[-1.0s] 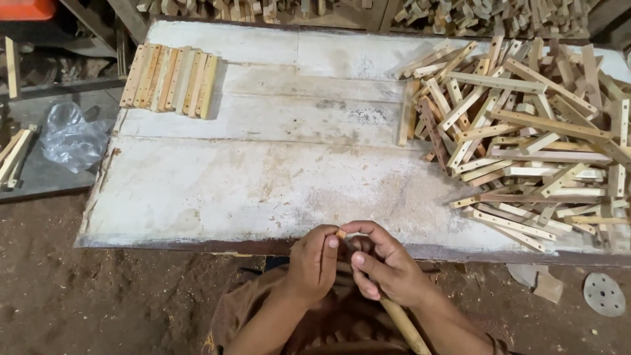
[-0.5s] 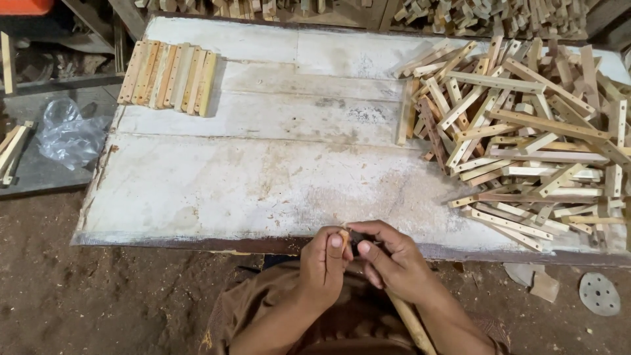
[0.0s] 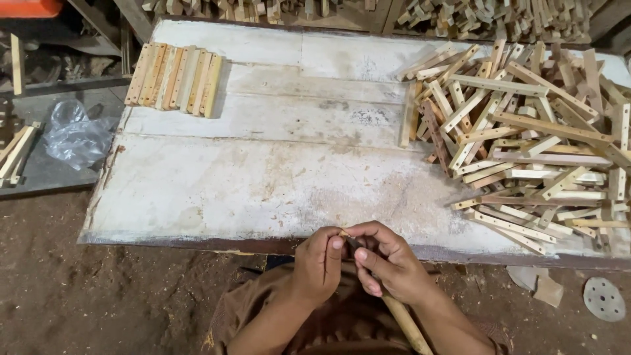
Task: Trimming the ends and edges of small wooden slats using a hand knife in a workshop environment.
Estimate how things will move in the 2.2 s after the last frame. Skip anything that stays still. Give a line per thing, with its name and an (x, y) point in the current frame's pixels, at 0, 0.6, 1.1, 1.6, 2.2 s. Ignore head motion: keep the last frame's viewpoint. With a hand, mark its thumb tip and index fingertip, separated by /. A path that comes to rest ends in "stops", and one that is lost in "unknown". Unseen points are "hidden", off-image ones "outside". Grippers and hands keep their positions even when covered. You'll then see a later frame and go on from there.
small wooden slat with holes: (338, 239) (310, 252) (352, 271) (342, 243) (347, 245)
hand knife with long wooden handle: (390, 302) (395, 290) (415, 281) (397, 300) (401, 297)
left hand: (338, 241)/(347, 236) (263, 216)/(295, 242) (333, 274)/(351, 255) (349, 246)/(352, 224) (351, 251)/(353, 229)
right hand: (357, 254)/(345, 237) (361, 246)/(351, 216) (381, 237)/(377, 206) (366, 254)/(356, 227) (367, 244)/(356, 227)

